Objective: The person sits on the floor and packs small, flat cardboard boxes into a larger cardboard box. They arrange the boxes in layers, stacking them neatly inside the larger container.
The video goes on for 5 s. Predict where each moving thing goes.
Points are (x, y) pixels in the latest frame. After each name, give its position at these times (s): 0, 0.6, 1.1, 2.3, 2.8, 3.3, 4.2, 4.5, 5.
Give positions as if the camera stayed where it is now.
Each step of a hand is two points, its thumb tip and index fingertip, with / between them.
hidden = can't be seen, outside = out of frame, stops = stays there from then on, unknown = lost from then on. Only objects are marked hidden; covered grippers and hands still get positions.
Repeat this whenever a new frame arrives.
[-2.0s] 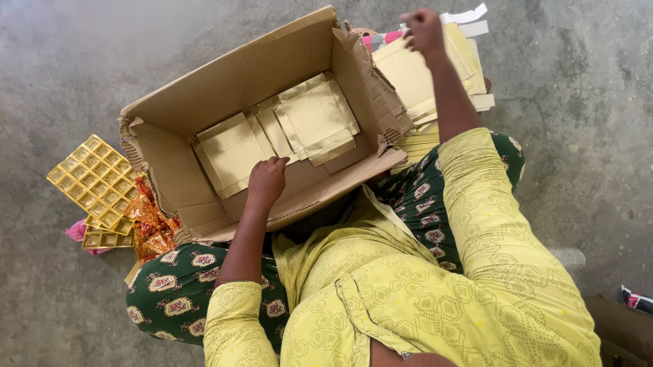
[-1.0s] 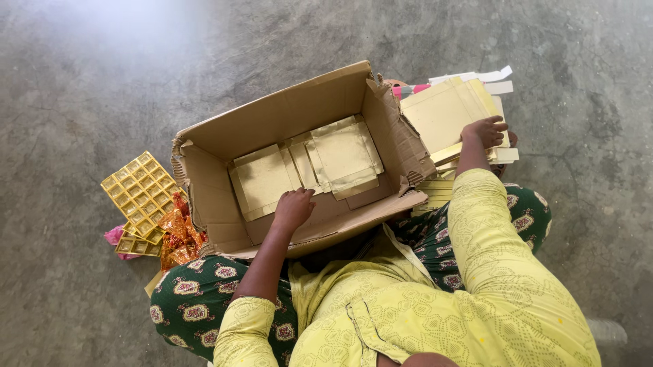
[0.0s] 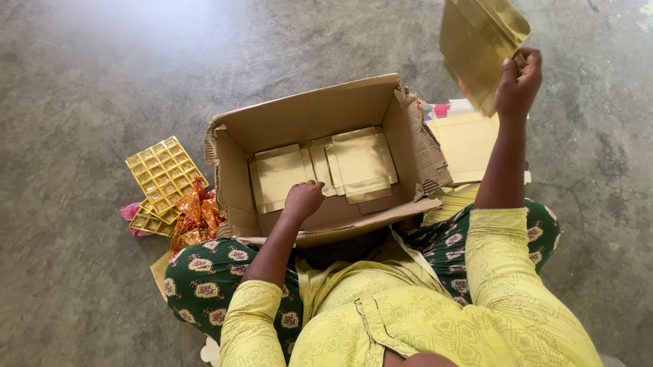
flat gold box blanks: (482, 46) (341, 115) (288, 145) (284, 159) stops
left hand: (325, 197)/(321, 187) (292, 154)/(269, 135) (257, 160)/(245, 147) (261, 147)/(250, 137) (260, 145)/(250, 135) (263, 146)/(252, 136) (285, 155)/(276, 147) (289, 158)/(280, 150) (293, 161)/(284, 153)
right hand: (509, 61)/(514, 57) (399, 91)/(406, 80) (338, 146)/(338, 142) (319, 174)/(330, 177) (299, 196)/(295, 171) (301, 197)/(296, 174) (325, 171)/(328, 152) (340, 176)/(341, 157) (340, 180)/(336, 157)

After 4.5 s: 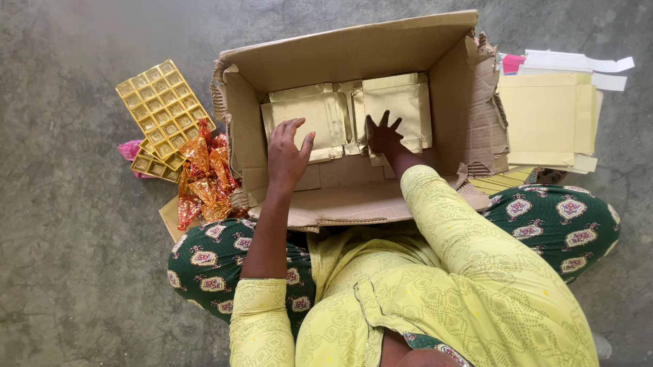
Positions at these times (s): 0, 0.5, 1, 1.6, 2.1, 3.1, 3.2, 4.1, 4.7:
flat gold box blanks: (543, 118) (543, 118) (543, 118) (528, 113) (522, 115) (477, 70) (416, 101) (304, 119) (302, 143)
left hand: (312, 134)/(301, 120) (317, 136)/(306, 123) (345, 151)/(336, 132) (372, 166)/(373, 157) (375, 168)/(376, 148) (373, 150)/(353, 116) (361, 141)/(335, 114) (270, 128)/(254, 112) (270, 149)/(265, 124)
right hand: (365, 138)/(368, 115) (364, 143)/(362, 114) (460, 59)/(449, 62) (554, 111)/(576, 95) (528, 126)/(577, 99) (530, 94)/(533, 82) (473, 109)/(474, 96) (346, 131)/(351, 108) (335, 149)/(339, 135)

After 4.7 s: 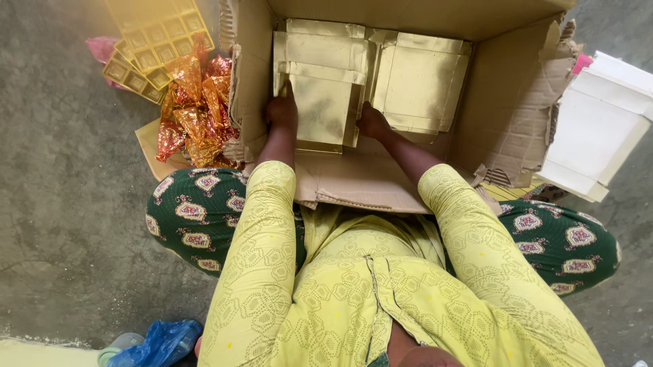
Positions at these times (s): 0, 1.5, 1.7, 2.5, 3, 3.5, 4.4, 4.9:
flat gold box blanks: (321, 107) (309, 102) stops
flat white box blanks: (597, 127) (597, 127) (598, 150) (565, 140) (547, 134) (594, 108) stops
left hand: (284, 106)/(284, 76) (397, 139)/(397, 108) (427, 160)/(433, 125) (428, 167)/(432, 139) (427, 169)/(432, 142) (425, 170)/(430, 143) (441, 172)/(441, 144) (434, 107)/(450, 128)

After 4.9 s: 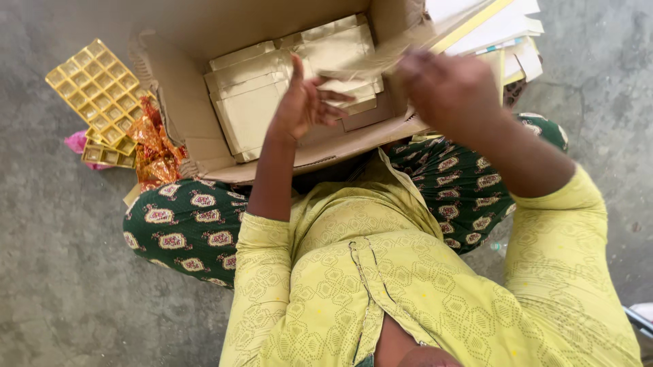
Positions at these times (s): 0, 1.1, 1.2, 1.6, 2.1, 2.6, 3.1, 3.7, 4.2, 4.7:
flat gold box blanks: (413, 46) (310, 85) (310, 85) (313, 103) stops
flat white box blanks: (490, 22) (490, 22) (490, 22) (490, 22) (490, 22) (490, 22) (490, 22) outside outside outside
left hand: (301, 67)/(337, 82) (290, 109)/(274, 100) (287, 110)/(271, 98) (317, 128)/(314, 93) (302, 142)/(306, 105) (306, 139)/(310, 111) (337, 119)/(331, 98) (341, 127)/(331, 106) stops
right hand: (410, 78)/(409, 71) (356, 83)/(360, 73) (356, 85)/(360, 75) (357, 87)/(361, 77) (357, 85)/(359, 73) (373, 77)/(367, 72) unknown

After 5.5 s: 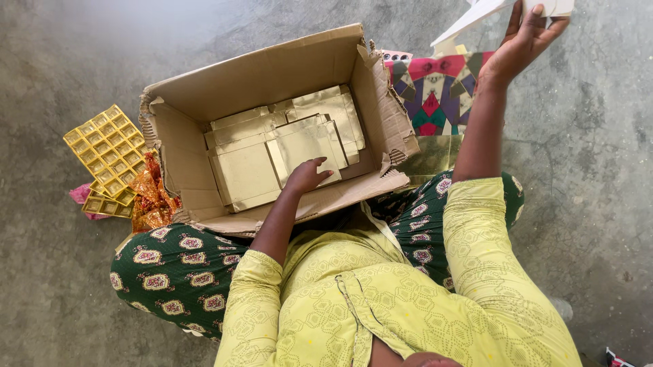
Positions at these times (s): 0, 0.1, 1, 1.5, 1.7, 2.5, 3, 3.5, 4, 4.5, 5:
flat white box blanks: (490, 12) (483, 13) (296, 102) (299, 116) (298, 118) (313, 125) (310, 124) (313, 131) (330, 148) (329, 127) (334, 135)
left hand: (333, 172)/(325, 157) (333, 169)/(325, 154) (276, 125)/(285, 123) (273, 134)/(268, 124) (278, 137)/(273, 124) (291, 136)/(285, 131) (289, 139)/(282, 133) (289, 142)/(281, 135) (304, 157)/(287, 136) (310, 143)/(293, 119) (315, 160)/(310, 135)
right hand: (540, 17)/(565, 4) (544, 14)/outside (375, 70)/(365, 72) (350, 115)/(349, 106) (339, 120)/(342, 101) (335, 120)/(332, 119) (335, 120)/(344, 101) (349, 116)/(349, 105) (366, 132)/(368, 122) (356, 138)/(353, 123) (355, 164)/(361, 148)

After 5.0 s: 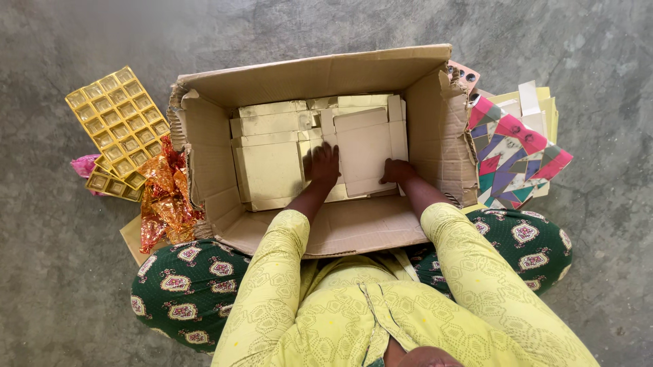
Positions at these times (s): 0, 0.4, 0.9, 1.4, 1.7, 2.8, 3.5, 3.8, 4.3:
multicolored patterned flat box: (512, 155) (512, 155) (512, 155) (512, 155) (501, 161) (504, 151) (581, 46) (416, 86) (338, 144)
left hand: (339, 173)/(338, 144) (341, 167)/(352, 159) (327, 200)/(323, 192) (328, 225)/(326, 204) (335, 222)/(333, 206) (332, 221)/(328, 205) (333, 210)/(330, 189) (327, 212)/(336, 178) (280, 182)/(272, 162)
right hand: (381, 185)/(390, 166) (379, 188)/(388, 167) (375, 180)/(383, 168) (393, 173)/(396, 151) (487, 118)/(491, 109) (485, 143)/(498, 126) (652, 109)/outside (474, 126)/(477, 130) (345, 208)/(322, 199)

